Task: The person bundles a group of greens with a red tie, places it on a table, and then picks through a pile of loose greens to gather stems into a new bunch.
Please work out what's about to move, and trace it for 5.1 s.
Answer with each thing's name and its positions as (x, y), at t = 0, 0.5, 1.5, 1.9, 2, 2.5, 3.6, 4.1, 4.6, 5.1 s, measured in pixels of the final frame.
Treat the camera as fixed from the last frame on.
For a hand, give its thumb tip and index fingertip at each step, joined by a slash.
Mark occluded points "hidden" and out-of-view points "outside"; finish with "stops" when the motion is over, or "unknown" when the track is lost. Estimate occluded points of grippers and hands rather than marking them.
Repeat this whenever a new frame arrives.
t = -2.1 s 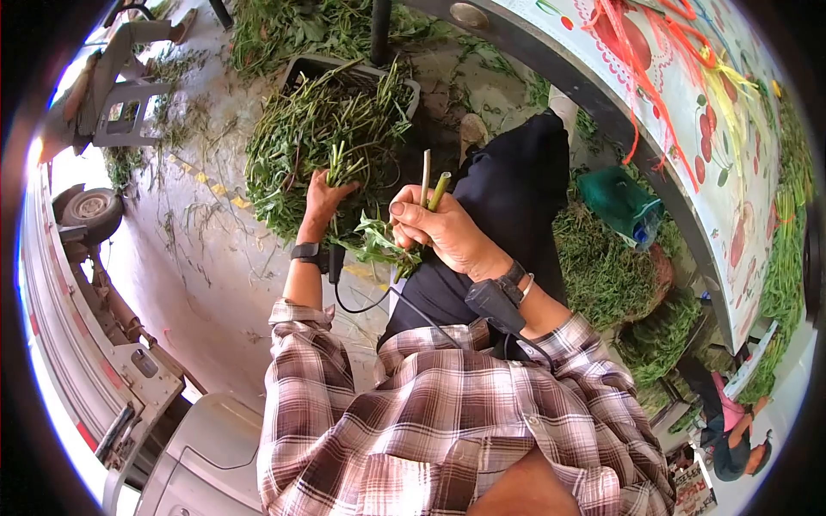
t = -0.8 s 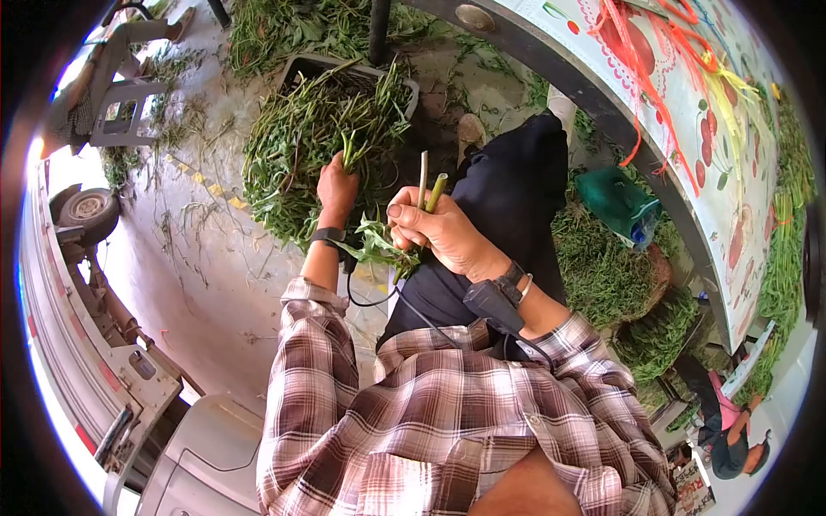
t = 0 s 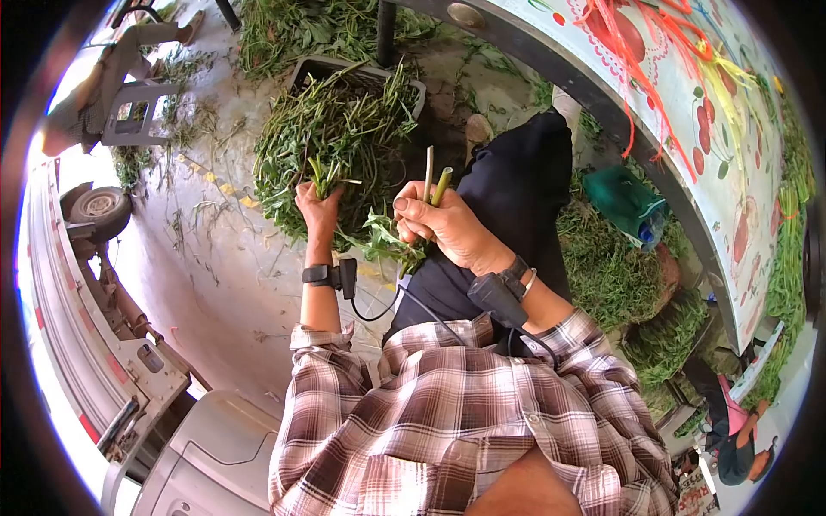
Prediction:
bunch of leafy green stems: (417, 227) (416, 228) (412, 229) (411, 230) (409, 230) (383, 220) (338, 216) (336, 206) (351, 196) (346, 201)
handful of leafy greens: (324, 184) (298, 209) (278, 239) (270, 264) (270, 262) (269, 267) (233, 297) (210, 327) (205, 343) (284, 260)
left hand: (343, 190)/(330, 178) (314, 201)/(307, 193) (275, 222)/(275, 220) (251, 246)/(252, 243) (252, 247)/(252, 243) (250, 250)/(253, 245) (193, 298)/(200, 291) (167, 345)/(171, 334) (161, 363)/(166, 354) (265, 229)/(269, 224)
right hand: (402, 202)/(401, 212) (401, 201)/(401, 212) (401, 198)/(399, 211) (400, 198)/(401, 212) (398, 198)/(400, 212) (358, 216)/(349, 205) (332, 224)/(334, 216) (335, 212)/(332, 205) (341, 192)/(339, 189) (339, 206)/(327, 199)

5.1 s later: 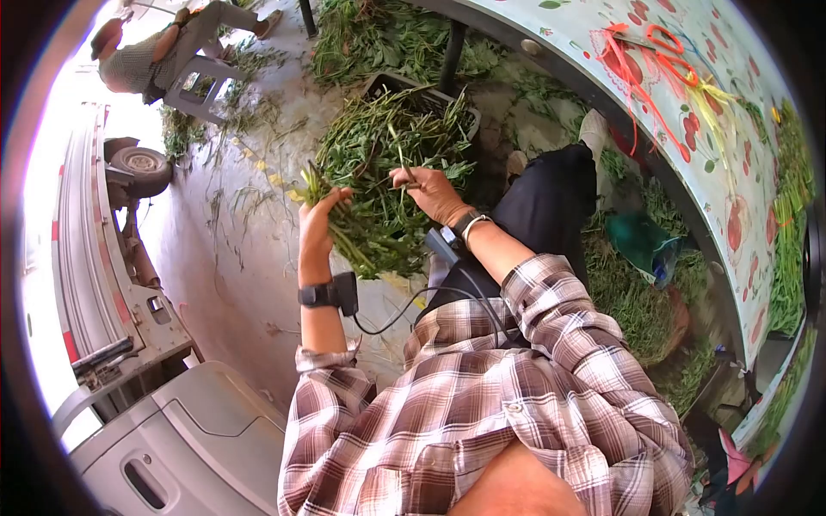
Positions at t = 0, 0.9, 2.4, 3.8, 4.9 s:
bunch of leafy green stems: (410, 183) (425, 177) (424, 174) (424, 172) (436, 169)
handful of leafy greens: (343, 222) (348, 197) (386, 198) (385, 198) (378, 208)
left hand: (335, 189)/(338, 187) (358, 182)/(359, 174) (398, 183)/(399, 176) (393, 181)/(398, 176) (374, 182)/(382, 185)
right hand: (403, 187)/(396, 177) (406, 180)/(402, 175) (405, 178)/(400, 171) (407, 178)/(402, 172) (421, 161)/(421, 163)

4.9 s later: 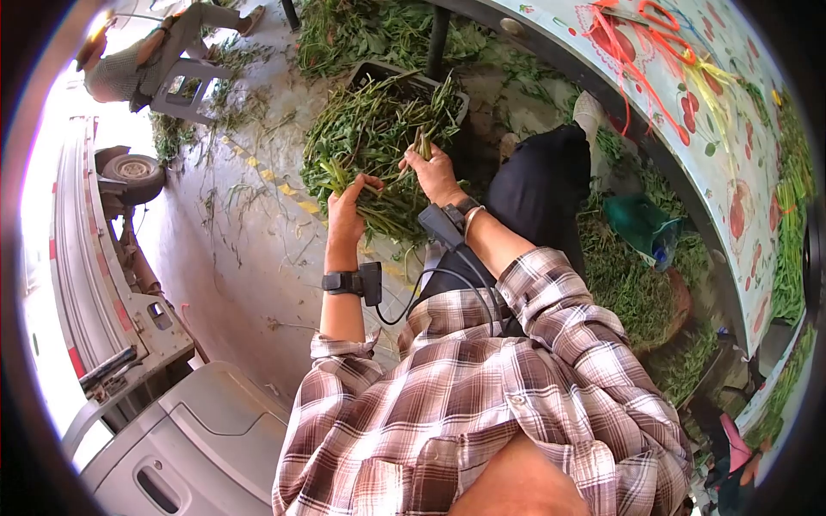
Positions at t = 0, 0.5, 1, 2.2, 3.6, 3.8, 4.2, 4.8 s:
bunch of leafy green stems: (422, 157) (405, 164) (393, 181) (410, 162) (396, 190) (398, 193) (397, 182) (396, 189)
handful of leafy greens: (364, 201) (349, 207) (370, 187) (378, 189) (356, 206) (344, 210) (365, 200) (341, 216)
left hand: (359, 175)/(367, 178) (331, 179)/(342, 183) (360, 157)/(383, 157) (363, 170)/(366, 162) (352, 180)/(352, 184) (328, 183)/(328, 189) (381, 196)/(375, 188) (324, 186)/(327, 192)
right hand: (406, 150)/(406, 153) (392, 164)/(391, 165) (378, 194)/(373, 170) (392, 167)/(392, 158) (378, 198)/(376, 193) (380, 201)/(383, 197) (381, 188)/(381, 188) (383, 203)/(382, 197)

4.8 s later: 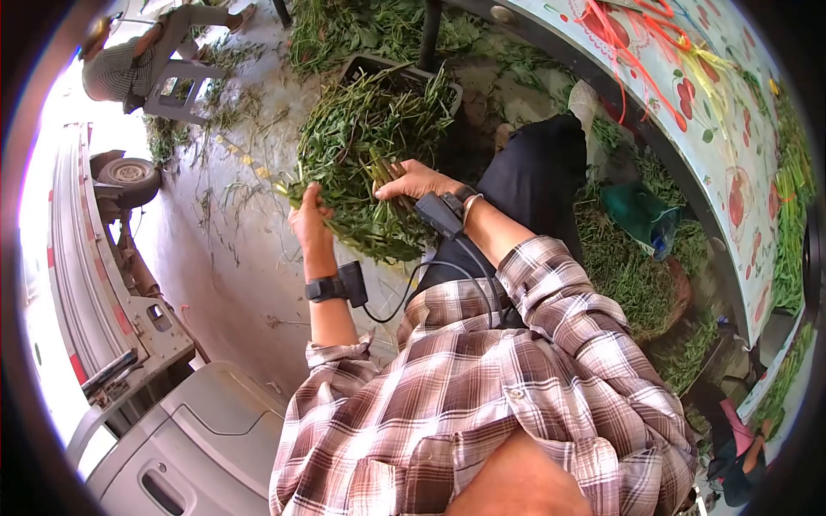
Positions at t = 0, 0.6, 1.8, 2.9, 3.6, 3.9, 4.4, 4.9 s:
handful of leafy greens: (336, 210) (355, 187) (357, 189) (350, 189) (351, 178) stops
left hand: (318, 181)/(321, 187) (374, 177)/(373, 174) (378, 185)/(377, 177) (363, 178)/(363, 173) (372, 177)/(372, 167) (371, 181)/(371, 170) (373, 173)/(373, 171) (368, 175)/(367, 173)
right hand: (377, 196)/(376, 190) (378, 195)/(375, 192) (379, 209)/(368, 201) (370, 187)/(371, 185) (374, 182)/(362, 163) (372, 188)/(361, 174) (377, 178)/(372, 161) (371, 183)/(363, 159)

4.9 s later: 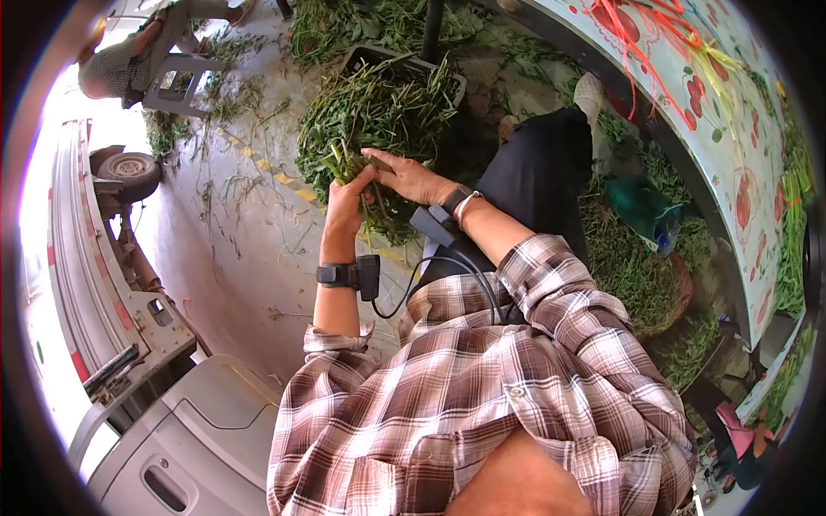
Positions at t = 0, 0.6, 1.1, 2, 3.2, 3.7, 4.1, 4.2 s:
bunch of leafy green stems: (386, 181) (389, 184) (389, 178) (401, 165) (390, 168) (395, 163) (391, 166) (388, 167)
handful of leafy greens: (350, 173) (359, 176) (350, 186) (382, 196) (366, 173) (374, 175) (365, 178) (363, 176)
left hand: (370, 167)/(369, 165) (386, 173)/(389, 165) (367, 169)/(368, 156) (402, 192)/(403, 192) (382, 160)/(389, 168) (393, 162)/(398, 171) (383, 163)/(391, 170) (378, 161)/(386, 166)
right hand: (373, 175)/(364, 151) (375, 197)/(361, 180) (376, 181)/(379, 174) (378, 162)/(382, 163) (374, 157)/(378, 170) (379, 151)/(382, 159) (377, 154)/(380, 162) (372, 154)/(376, 165)

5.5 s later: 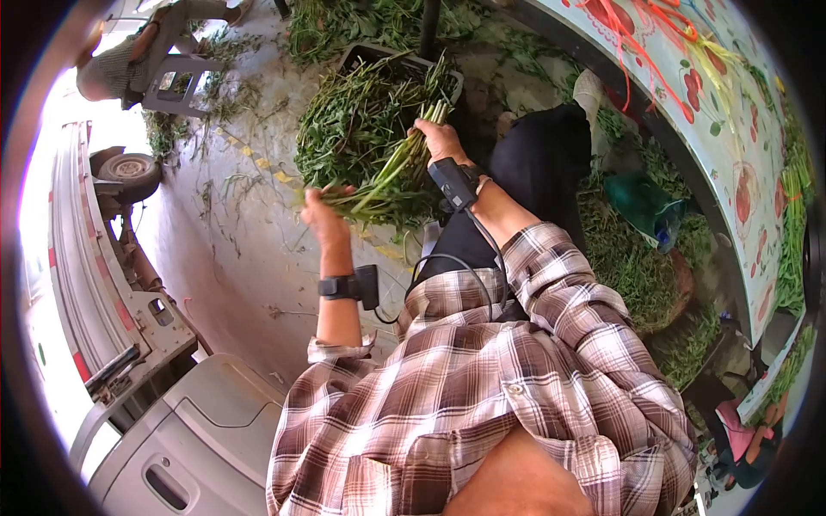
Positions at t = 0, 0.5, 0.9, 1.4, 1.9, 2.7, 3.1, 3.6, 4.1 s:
bunch of leafy green stems: (413, 151) (407, 153) (401, 160) (393, 168) (390, 171) (391, 177) (389, 173) (389, 178) (387, 180)
handful of leafy greens: (336, 203) (313, 226) (360, 155) hidden hidden hidden hidden hidden hidden
left hand: (310, 188)/(320, 188) (277, 196)/(284, 198) (367, 147)/(377, 139) (375, 152)/(379, 133) (368, 151)/(374, 134) (356, 142)/(361, 122) (362, 147)/(372, 127) (354, 142)/(366, 128) (388, 162)/(391, 144)
right hand: (417, 119)/(407, 130) (404, 126)/(403, 130) (383, 149)/(377, 139) (374, 167)/(367, 148) (377, 160)/(369, 141) (379, 178)/(375, 167) (374, 174)/(370, 162) (377, 187)/(371, 177) (379, 191)/(368, 179)

